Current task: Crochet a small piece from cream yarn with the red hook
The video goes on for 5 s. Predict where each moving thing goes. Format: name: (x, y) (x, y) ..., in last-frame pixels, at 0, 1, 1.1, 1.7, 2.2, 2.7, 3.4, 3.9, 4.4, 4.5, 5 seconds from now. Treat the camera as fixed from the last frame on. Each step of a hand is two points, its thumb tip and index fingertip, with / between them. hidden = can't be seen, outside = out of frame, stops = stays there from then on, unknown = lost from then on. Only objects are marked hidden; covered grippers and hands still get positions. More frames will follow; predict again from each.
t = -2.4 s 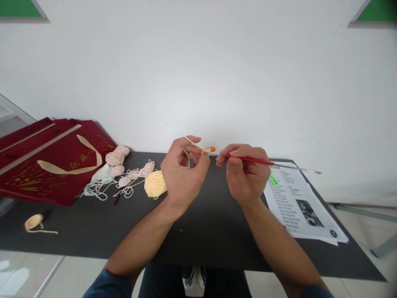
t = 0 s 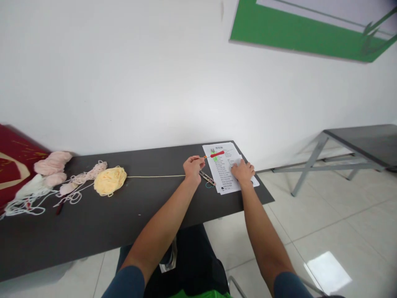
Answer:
red crochet hook: (217, 154) (170, 151) (164, 149) (164, 148) (169, 149) (168, 154) (166, 155) (159, 134) (142, 128) (142, 131) (136, 145)
cream crochet piece with orange stitch marker: (203, 158) (157, 156) (150, 154) (151, 152) (154, 152) (154, 156) (151, 156) (141, 141) (119, 128) stops
stack of printed pattern sheets: (228, 166) (190, 174) (187, 174) (182, 169) stops
green thread snips: (214, 155) (214, 155) (214, 155) (183, 158) (212, 160) stops
left hand: (205, 159)/(199, 158) (157, 157)/(151, 157) (150, 155)/(144, 154) (150, 153)/(145, 153) (154, 153)/(149, 152) (153, 157)/(149, 156) (150, 157)/(146, 157) (140, 140)/(136, 137) (122, 129)/(109, 123) (121, 129)/(107, 122) (118, 127)/(109, 121)
right hand: (236, 165)/(241, 162) (204, 170)/(208, 168) (201, 168)/(205, 165) (184, 161)/(186, 159) (212, 163)/(214, 162) (186, 163)/(184, 158) (182, 164)/(181, 160) (146, 134)/(148, 138) (132, 124)/(131, 127) (133, 126)/(130, 127) (128, 142)/(118, 133)

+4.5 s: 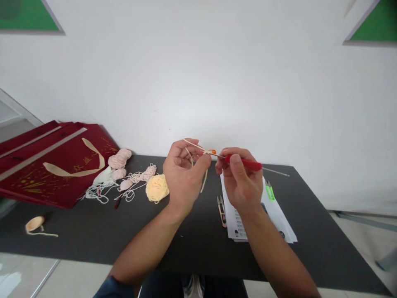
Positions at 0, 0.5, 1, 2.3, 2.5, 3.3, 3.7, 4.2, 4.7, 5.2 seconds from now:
red crochet hook: (243, 163) (236, 181) (241, 159) (256, 152) (258, 154) (238, 158) (241, 157) (234, 181) (249, 157) (251, 165)
left hand: (210, 153)/(198, 144) (208, 150)/(196, 140) (209, 152)/(198, 134) (210, 160)/(209, 139) (214, 157)/(203, 136) (207, 150)/(189, 130) (207, 151)/(187, 129) (204, 148)/(188, 127) (211, 155)/(198, 130) (207, 156)/(197, 132)
right hand: (232, 155)/(225, 153) (216, 170)/(220, 164) (231, 156)/(231, 154) (240, 149)/(238, 152) (246, 152)/(245, 153) (234, 151)/(229, 153) (234, 151)/(230, 152) (215, 172)/(219, 163) (234, 157)/(238, 155) (229, 161)/(233, 159)

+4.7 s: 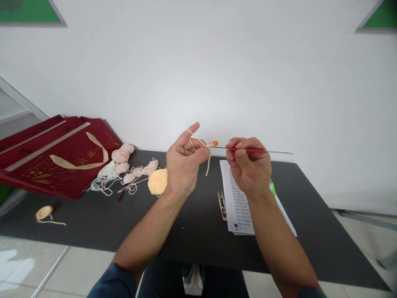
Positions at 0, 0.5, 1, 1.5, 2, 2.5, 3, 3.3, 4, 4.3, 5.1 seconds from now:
red crochet hook: (249, 150) (252, 157) (254, 153) (255, 152) (244, 146) (242, 148) (241, 149) (240, 151) (245, 149) (249, 149) (256, 152)
cream crochet piece with orange stitch marker: (209, 146) (209, 148) (209, 150) (209, 161) (210, 151) (210, 145) (210, 143) (210, 144) (210, 145) (210, 148) (209, 153)
left hand: (211, 148)/(199, 123) (208, 150)/(198, 126) (207, 152)/(199, 128) (209, 163)/(212, 136) (212, 152)/(208, 147) (212, 147)/(205, 130) (213, 146)/(200, 121) (213, 145)/(199, 122) (212, 145)/(196, 121) (211, 148)/(198, 122) (209, 153)/(206, 130)
right hand: (234, 150)/(238, 148) (229, 154)/(233, 151) (232, 149)/(237, 150) (237, 153)/(243, 152) (237, 141)/(235, 146) (235, 140)/(233, 144) (235, 139)/(232, 145) (231, 142)/(228, 142) (236, 145)/(235, 145) (238, 147)/(240, 146) (237, 152)/(243, 150)

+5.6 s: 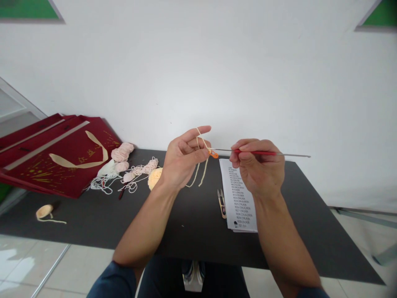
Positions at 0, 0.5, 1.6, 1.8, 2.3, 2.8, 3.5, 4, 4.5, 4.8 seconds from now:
red crochet hook: (257, 152) (255, 160) (254, 153) (254, 153) (240, 147) (239, 149) (250, 148) (260, 150) (249, 171) (238, 179)
cream crochet piece with orange stitch marker: (210, 151) (209, 150) (206, 159) (206, 161) (215, 150) (217, 148) (215, 150) (212, 150) (211, 143) (211, 141)
left hand: (214, 152)/(211, 128) (210, 151)/(209, 127) (207, 159)/(216, 140) (206, 161)/(217, 143) (214, 151)/(215, 136) (217, 150)/(215, 128) (215, 153)/(214, 131) (212, 152)/(210, 130) (212, 145)/(205, 129) (213, 144)/(207, 128)
right hand: (239, 153)/(244, 150) (233, 158)/(239, 156) (238, 154)/(240, 152) (238, 155)/(241, 153) (235, 141)/(232, 144) (236, 141)/(231, 146) (241, 143)/(241, 146) (243, 145)/(248, 148) (225, 162)/(232, 158) (217, 166)/(224, 163)

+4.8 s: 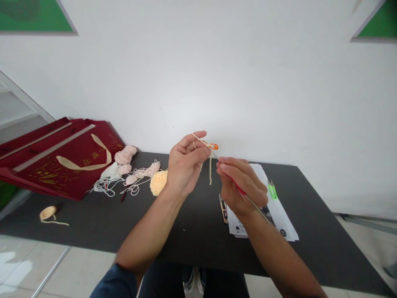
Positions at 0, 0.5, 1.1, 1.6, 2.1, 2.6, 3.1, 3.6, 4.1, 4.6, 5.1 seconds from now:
red crochet hook: (236, 185) (247, 154) (243, 166) (249, 162) (257, 157) (246, 152) (243, 153) (239, 154) (241, 159) (244, 156) (252, 157)
cream crochet piece with orange stitch marker: (210, 147) (211, 149) (210, 153) (212, 155) (212, 166) (213, 159) (213, 153) (213, 151) (215, 150) (214, 151) (211, 151)
left hand: (212, 149)/(206, 133) (213, 151)/(206, 131) (210, 154)/(206, 136) (211, 155)/(209, 139) (212, 169)/(217, 151) (213, 160)/(210, 154) (215, 154)/(210, 148) (216, 152)/(211, 139) (218, 150)/(207, 132) (215, 149)/(207, 132) (213, 151)/(206, 132)
right hand: (216, 171)/(221, 168) (233, 155)/(236, 152) (223, 162)/(224, 157) (229, 158)/(230, 156) (238, 154)/(241, 157) (238, 146)/(236, 152) (236, 146)/(232, 150) (234, 146)/(231, 150) (230, 152)/(229, 149) (234, 153)/(236, 151) (235, 153)/(240, 153)

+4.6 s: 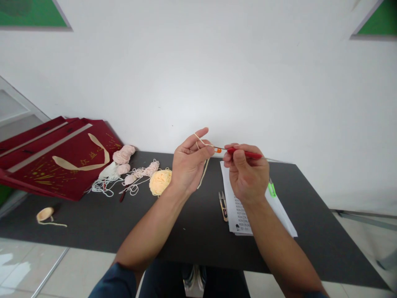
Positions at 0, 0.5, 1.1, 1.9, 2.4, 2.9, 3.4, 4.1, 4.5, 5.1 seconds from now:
red crochet hook: (244, 153) (253, 155) (254, 156) (252, 158) (240, 151) (237, 154) (237, 153) (254, 154) (257, 160) (245, 175)
cream crochet piece with orange stitch marker: (214, 149) (211, 149) (207, 155) (204, 165) (217, 154) (218, 153) (216, 152) (211, 153) (210, 151) (207, 147)
left hand: (215, 147)/(207, 130) (213, 149)/(207, 130) (210, 154)/(211, 139) (203, 164)/(214, 155) (219, 156)/(217, 148) (219, 154)/(217, 139) (216, 153)/(214, 138) (213, 153)/(211, 139) (212, 152)/(209, 139) (206, 149)/(203, 140)
right hand: (235, 151)/(237, 148) (236, 151)/(241, 150) (234, 155)/(241, 154) (234, 159)/(240, 157) (236, 145)/(234, 148) (230, 147)/(229, 151) (231, 147)/(229, 150) (243, 150)/(247, 152) (239, 155)/(245, 155) (224, 166)/(230, 164)

